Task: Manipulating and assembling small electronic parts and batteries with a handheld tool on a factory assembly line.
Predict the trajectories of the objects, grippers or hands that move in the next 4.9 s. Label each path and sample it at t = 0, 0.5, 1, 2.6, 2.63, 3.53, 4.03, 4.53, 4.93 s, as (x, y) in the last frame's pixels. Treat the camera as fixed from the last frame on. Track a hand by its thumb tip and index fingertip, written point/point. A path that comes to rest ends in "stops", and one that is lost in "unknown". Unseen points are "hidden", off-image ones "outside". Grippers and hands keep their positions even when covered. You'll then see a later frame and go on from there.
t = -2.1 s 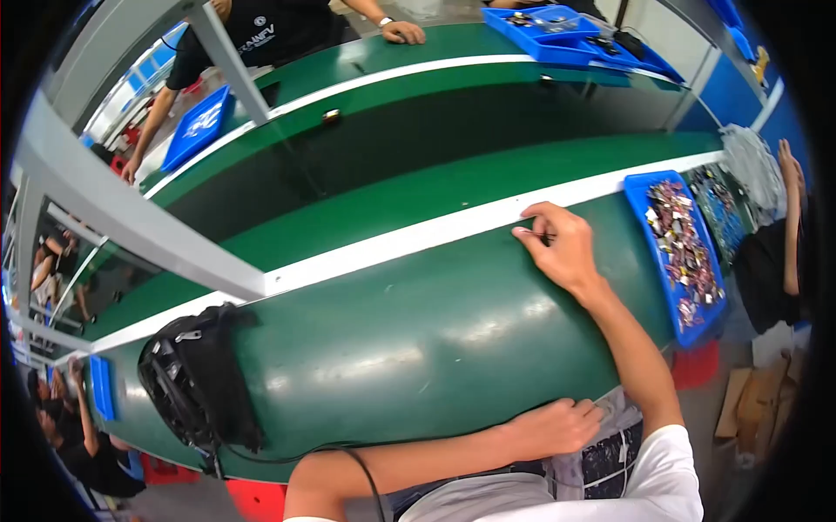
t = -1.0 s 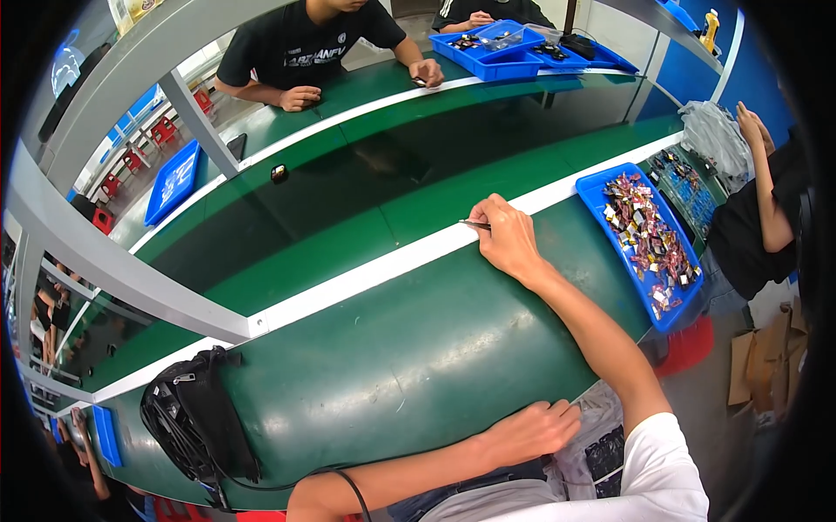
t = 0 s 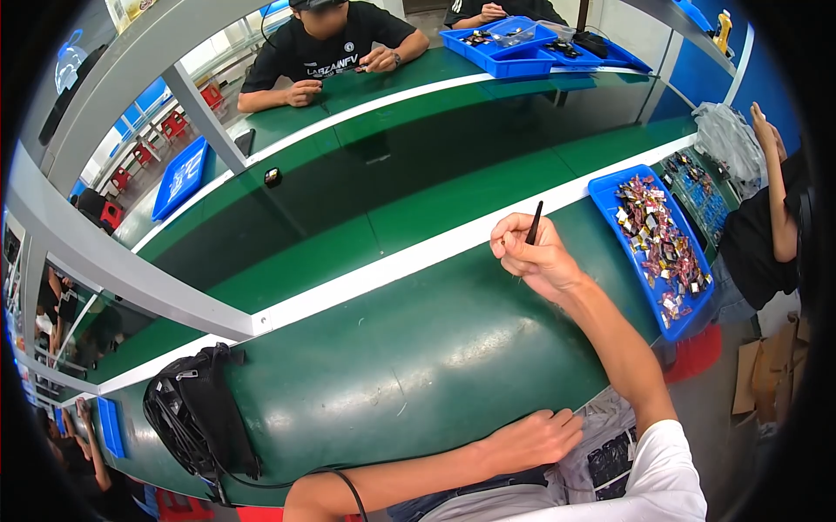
black tweezers: (532, 232) (527, 237) (518, 244) (521, 236) (519, 238) (539, 241) (529, 243) (492, 236) (503, 231)
right hand: (505, 239)/(493, 239) (498, 245)/(489, 243) (490, 246)/(484, 251) (506, 213)/(483, 237) (502, 216)/(482, 239) (522, 214)/(507, 242) (504, 219)/(503, 249) (479, 234)/(481, 220) (485, 228)/(485, 222)

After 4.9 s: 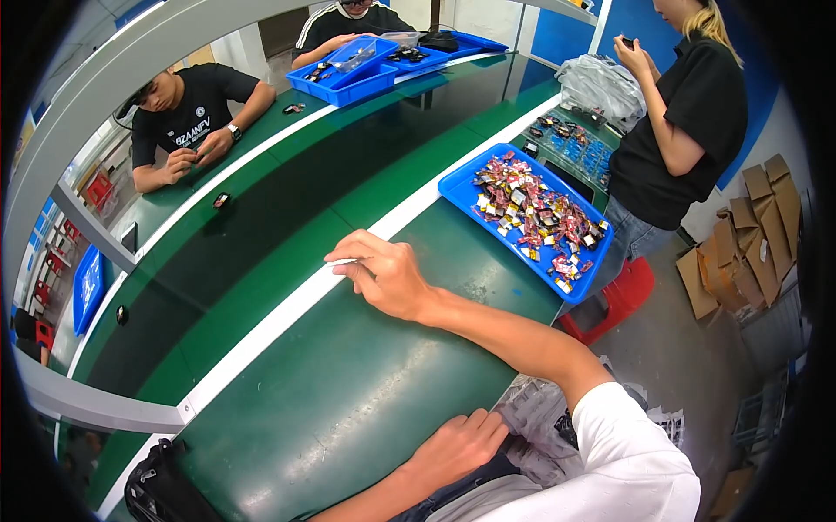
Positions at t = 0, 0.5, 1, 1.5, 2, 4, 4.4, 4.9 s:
black tweezers: (355, 264) (346, 265) (342, 266) (318, 257) (319, 282) (360, 241) (360, 250) (368, 240)
right hand: (338, 267)/(335, 261) (342, 274)/(346, 273) (338, 283)/(344, 277) (332, 278)/(344, 276) (332, 279)/(336, 274) (350, 252)/(366, 246) (351, 254)/(364, 248) (358, 250)/(362, 245)

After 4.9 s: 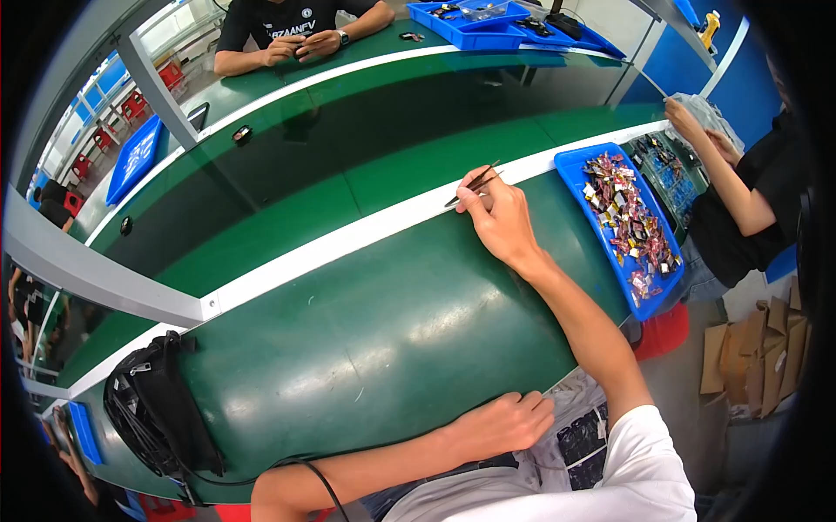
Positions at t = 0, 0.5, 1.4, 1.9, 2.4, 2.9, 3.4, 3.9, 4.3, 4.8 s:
black tweezers: (473, 184) (473, 184) (458, 168) (452, 200) (436, 262) (434, 279) (446, 217) (444, 210) (449, 208) (459, 191)
left hand: (525, 424)/(522, 422) (526, 424)/(523, 421) (528, 423)/(523, 422) (535, 420)/(528, 421) (540, 417)/(533, 415) (547, 416)/(539, 412) (543, 423)/(532, 422) (544, 422)/(534, 421) (546, 420)/(538, 418) (543, 424)/(533, 423)
right hand: (461, 190)/(464, 186) (461, 190)/(465, 189) (456, 191)/(455, 195) (455, 200)/(458, 197) (434, 228)/(443, 237) (432, 264)/(437, 264) (437, 218)/(434, 216) (440, 211)/(427, 207) (446, 212)/(430, 208) (462, 178)/(447, 190)

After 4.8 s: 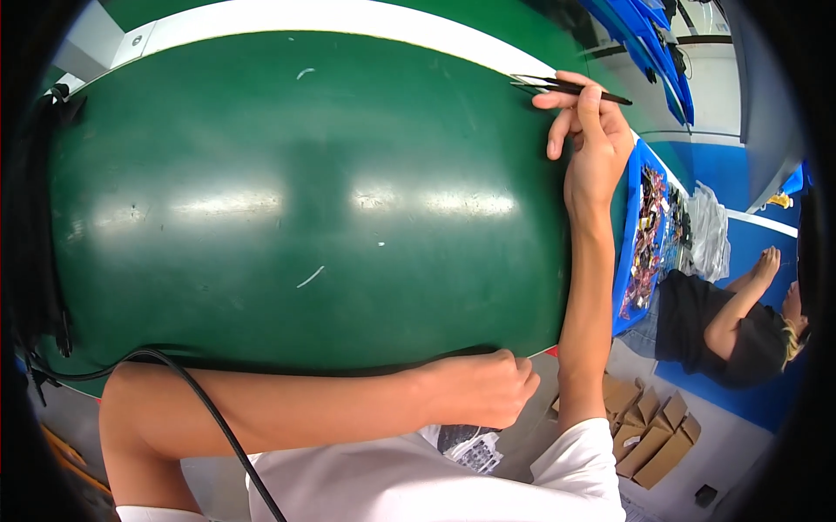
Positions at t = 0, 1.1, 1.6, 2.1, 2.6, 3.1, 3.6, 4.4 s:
black tweezers: (572, 89) (553, 81) (567, 92) (563, 105) (555, 91) (550, 89) (548, 98) (555, 87)
left hand: (485, 384)/(477, 380) (478, 384)/(474, 379) (463, 384)/(463, 384) (454, 373)/(456, 373) (451, 368)/(454, 368) (449, 367)/(453, 369) (451, 369)/(455, 370) (458, 373)/(462, 373)
right hand: (593, 83)/(555, 77) (560, 73)/(535, 67) (575, 80)/(543, 88) (565, 83)/(538, 121) (547, 79)/(540, 86) (543, 82)/(527, 87) (540, 84)/(529, 89) (548, 81)/(528, 92)

